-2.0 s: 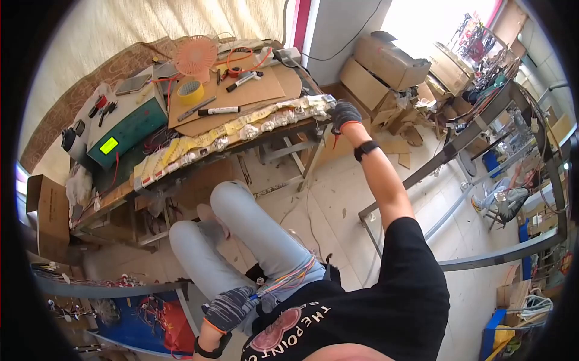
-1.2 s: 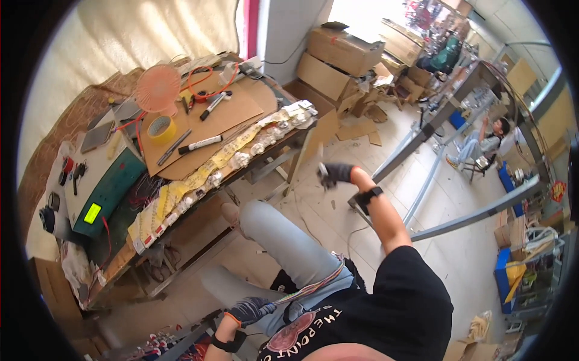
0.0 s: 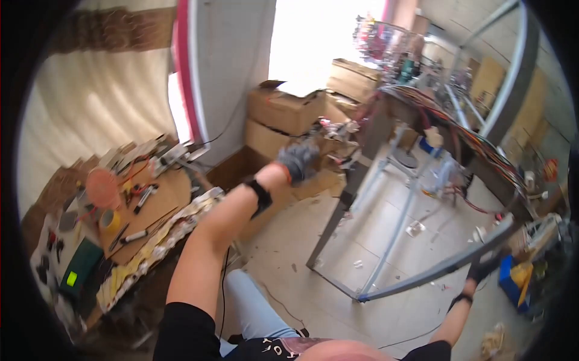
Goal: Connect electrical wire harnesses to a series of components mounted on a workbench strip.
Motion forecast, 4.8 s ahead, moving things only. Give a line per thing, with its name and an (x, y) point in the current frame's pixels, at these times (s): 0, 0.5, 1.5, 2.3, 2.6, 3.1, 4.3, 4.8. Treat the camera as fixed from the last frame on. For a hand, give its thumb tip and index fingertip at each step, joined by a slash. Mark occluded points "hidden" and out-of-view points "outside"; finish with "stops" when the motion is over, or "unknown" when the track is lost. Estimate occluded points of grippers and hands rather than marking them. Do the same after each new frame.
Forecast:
multicolored wire harness: hidden hidden hidden hidden outside outside (151, 330) (194, 317)
right hand: (483, 249)/(502, 248) (208, 231)/(209, 215) (167, 288)/(160, 278) (199, 318)/(200, 319) outside outside unknown

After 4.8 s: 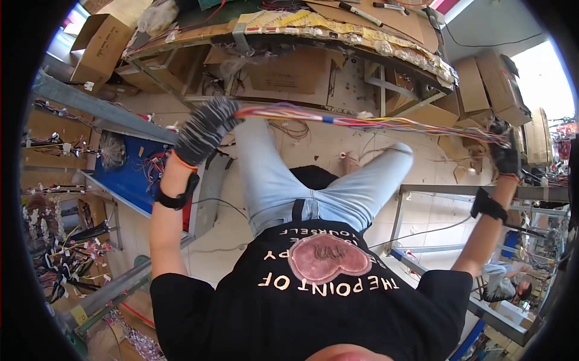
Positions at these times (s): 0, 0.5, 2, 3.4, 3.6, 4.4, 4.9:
multicolored wire harness: (348, 121) (335, 191) (254, 153) (252, 140) (268, 161) (272, 140) (269, 127)
left hand: (237, 119)/(238, 107) (251, 157)/(243, 150) (230, 143)/(227, 135) (236, 136)/(234, 129) (237, 137)/(237, 131) (266, 113)/(262, 108) (270, 107)/(267, 103)
right hand: (502, 137)/(501, 128) (510, 221)/(509, 216) (269, 61)/(263, 61) (269, 49)/(267, 50) (273, 64)/(272, 62) (279, 53)/(274, 53) (283, 49)/(280, 46)

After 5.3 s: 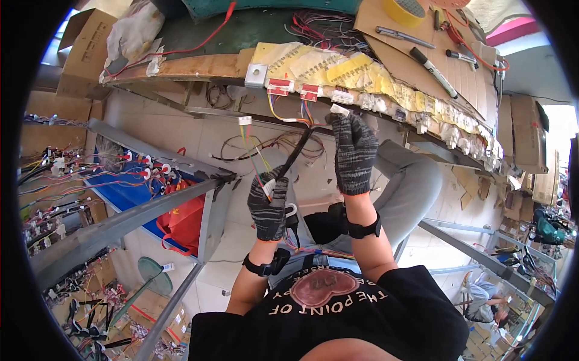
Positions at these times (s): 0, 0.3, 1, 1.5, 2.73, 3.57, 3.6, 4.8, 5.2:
multicolored wire harness: (297, 245) (297, 247) (305, 253) (312, 242) (344, 241) (325, 227) (326, 226) (330, 219) (336, 224)
left hand: (283, 183)/(278, 175) (283, 185)/(278, 177) (295, 183)/(298, 179) (288, 170)/(291, 159) (340, 235)/(342, 224) (301, 226)/(296, 214) (302, 224)/(297, 213) (305, 217)/(301, 206) (317, 223)/(316, 215)
right hand: (339, 121)/(334, 118) (340, 117)/(334, 114) (345, 145)/(338, 140) (350, 118)/(346, 121) (387, 123)/(380, 121) (393, 124)/(382, 124) (392, 123)/(382, 123) (378, 127)/(382, 119) (376, 184)/(367, 173)

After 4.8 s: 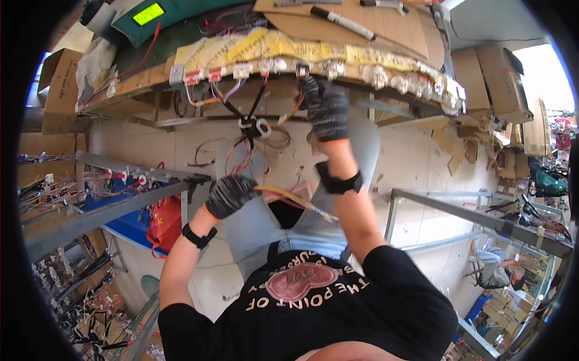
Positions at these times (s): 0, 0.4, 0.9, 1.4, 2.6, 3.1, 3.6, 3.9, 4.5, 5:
multicolored wire harness: (276, 192) (282, 195) (300, 157) (306, 153) (319, 175) (344, 162) (361, 139) (362, 124) (368, 126) (361, 120)
left hand: (257, 196)/(252, 186) (267, 198)/(262, 190) (280, 162)/(276, 155) (295, 163)/(292, 154) (317, 171)/(317, 168) (362, 165)/(363, 159) (355, 123)/(363, 128) (358, 109)/(365, 118) (371, 107)/(371, 89) (348, 98)/(349, 97)
right hand: (301, 90)/(307, 83) (312, 146)/(305, 139) (340, 97)/(332, 89) (330, 81)/(329, 78) (363, 171)/(361, 175) (374, 167)/(365, 166) (408, 134)/(414, 118) (395, 114)/(409, 102) (388, 98)/(405, 88) (393, 97)/(411, 87)

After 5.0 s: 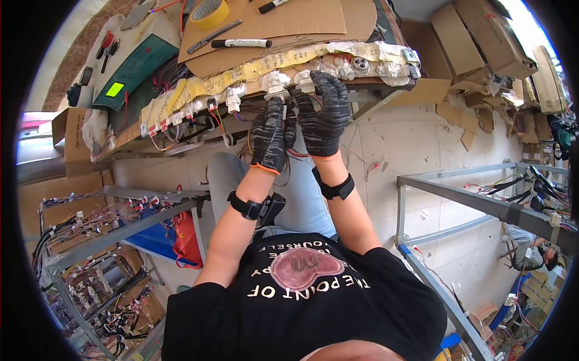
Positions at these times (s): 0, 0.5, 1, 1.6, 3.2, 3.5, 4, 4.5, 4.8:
multicolored wire harness: (285, 126) (280, 117) (303, 145) (296, 131) (308, 169) (303, 195) (306, 185) (306, 157) (308, 152)
left hand: (275, 107)/(280, 104) (268, 118)/(275, 99) (325, 158)/(328, 140) (340, 149)/(335, 144) (374, 174)/(373, 177) (339, 194)/(369, 176) (373, 157)/(364, 159) (351, 169)/(357, 151) (345, 170)/(352, 155)
right hand: (306, 94)/(318, 77) (342, 114)/(330, 110) (315, 190)/(324, 171) (343, 113)/(345, 104) (313, 184)/(310, 164) (324, 209)/(317, 205) (381, 156)/(363, 147) (412, 110)/(405, 103) (415, 94)/(406, 94)

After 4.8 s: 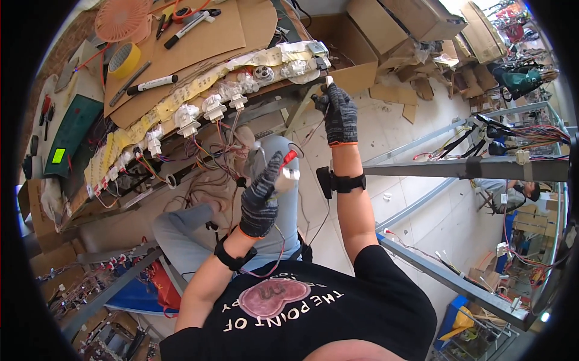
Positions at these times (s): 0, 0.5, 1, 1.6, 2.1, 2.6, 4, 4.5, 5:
multicolored wire harness: (237, 176) (237, 172) (234, 171) (233, 168) (231, 166) (231, 163) (217, 160) (213, 159) (211, 157)
left hand: (276, 183)/(279, 166) (282, 192)/(297, 172) (281, 179)/(297, 162) (283, 178)/(298, 161) (287, 165)/(301, 145) (299, 161)/(315, 143) (261, 139)/(266, 137) (259, 132)/(259, 122) (258, 141)/(259, 124)
right hand: (332, 85)/(324, 88) (331, 79)/(323, 86) (320, 101)/(321, 98) (312, 86)/(303, 90) (306, 78)/(303, 85) (297, 91)/(294, 88) (333, 95)/(340, 91) (261, 97)/(259, 99) (270, 101)/(269, 95)

